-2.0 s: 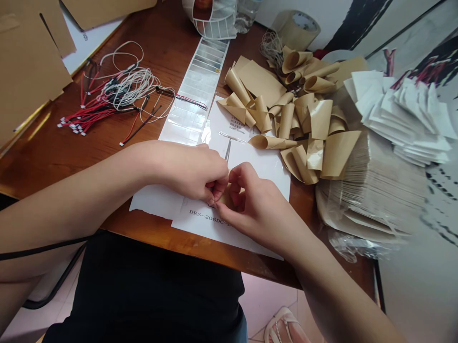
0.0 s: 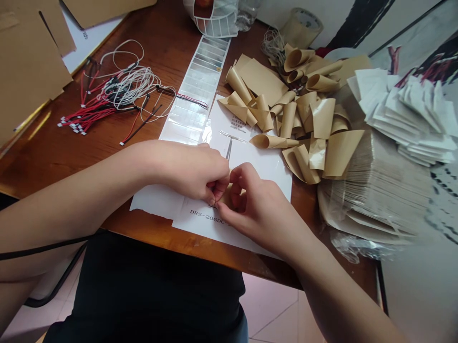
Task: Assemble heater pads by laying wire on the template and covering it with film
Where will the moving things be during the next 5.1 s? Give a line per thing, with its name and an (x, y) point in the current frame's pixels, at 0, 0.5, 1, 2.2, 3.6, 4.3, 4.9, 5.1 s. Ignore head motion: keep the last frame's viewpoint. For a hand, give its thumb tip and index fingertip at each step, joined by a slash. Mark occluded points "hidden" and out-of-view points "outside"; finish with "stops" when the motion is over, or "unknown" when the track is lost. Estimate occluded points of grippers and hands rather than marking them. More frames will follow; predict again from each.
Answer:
left hand: (209, 196)/(209, 203) (209, 195)/(209, 203) (207, 196)/(209, 203) (215, 186)/(216, 189) (216, 183)/(217, 188) stops
right hand: (222, 203)/(231, 191) (220, 202)/(231, 191) (220, 202)/(231, 192) (220, 203)/(221, 212) (220, 207)/(218, 212) (224, 205)/(221, 210) (222, 200)/(220, 204) (219, 205)/(218, 209)

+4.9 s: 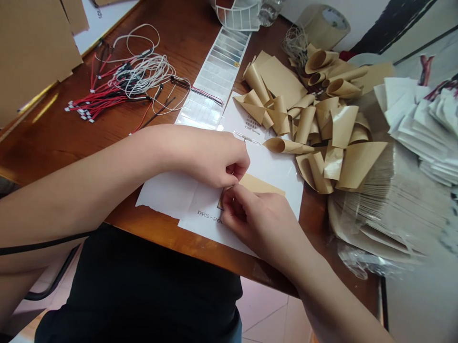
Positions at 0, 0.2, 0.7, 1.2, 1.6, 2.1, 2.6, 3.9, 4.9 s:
right hand: (231, 202)/(228, 206) (228, 207)/(226, 211) (231, 206)/(229, 214) (231, 205)/(228, 206) (233, 200)/(230, 203) (230, 206)/(227, 210) (230, 206)/(226, 210) (232, 206)/(230, 216) (229, 205)/(229, 211)

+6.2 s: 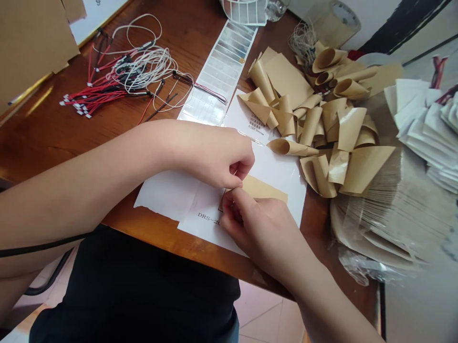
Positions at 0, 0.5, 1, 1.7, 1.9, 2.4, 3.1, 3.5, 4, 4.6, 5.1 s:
left hand: (233, 184)/(230, 185) (232, 183)/(231, 186) (232, 184)/(231, 186) (231, 181)/(231, 185) (225, 182)/(228, 189) (211, 197)/(211, 204) (213, 197)/(208, 202) (215, 198)/(208, 202) (216, 199)/(210, 204) (219, 200)/(210, 202) (221, 198)/(215, 200)
right hand: (232, 206)/(229, 210) (233, 210)/(230, 217) (236, 210)/(232, 219) (236, 205)/(231, 206) (239, 204)/(235, 209) (257, 186)/(257, 192) (257, 187)/(259, 193) (255, 189)/(259, 194) (253, 188)/(256, 194) stops

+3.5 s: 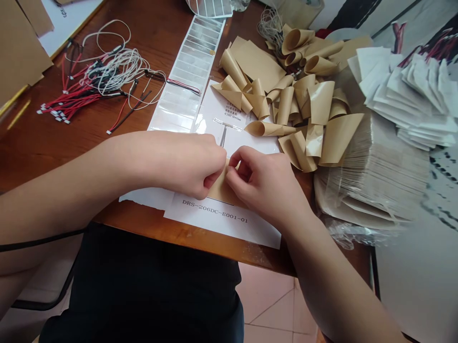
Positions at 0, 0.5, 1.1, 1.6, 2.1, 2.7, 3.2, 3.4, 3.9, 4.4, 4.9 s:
left hand: (196, 186)/(190, 191) (196, 186)/(192, 192) (201, 187)/(194, 191) (202, 185)/(198, 189) (203, 187)/(196, 188) (207, 184)/(203, 189) (211, 184)/(205, 190) (209, 173)/(205, 179) (203, 173)/(198, 178) (203, 172)/(198, 178) (199, 171)/(195, 174)
right hand: (233, 172)/(237, 177) (232, 173)/(235, 178) (233, 173)/(234, 177) (233, 173)/(234, 178) (233, 173)/(234, 178) (231, 191)/(233, 197) (215, 195)/(220, 200) (209, 196)/(217, 203) (214, 196)/(214, 203) stops

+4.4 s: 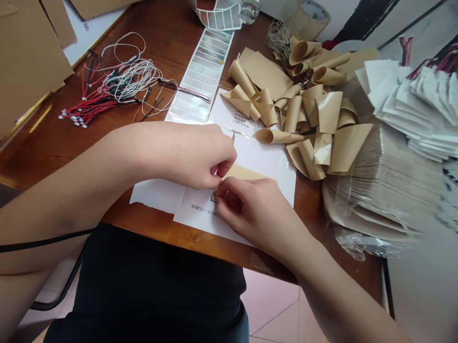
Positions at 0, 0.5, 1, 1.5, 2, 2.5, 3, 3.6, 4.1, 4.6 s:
left hand: (213, 177)/(207, 182) (210, 175)/(205, 178) (211, 175)/(208, 180) (208, 179)/(201, 185) (204, 181)/(194, 185) (204, 183)/(193, 186) (208, 189)/(201, 189) (211, 188)/(199, 192) (212, 189)/(204, 192) (209, 191)/(202, 191)
right hand: (224, 201)/(223, 205) (223, 201)/(220, 207) (222, 201)/(223, 209) (226, 199)/(227, 205) (219, 199)/(219, 203) (220, 196)/(223, 203) (229, 196)/(233, 201) (229, 195)/(232, 200) (223, 194)/(224, 200) (225, 194)/(226, 205)

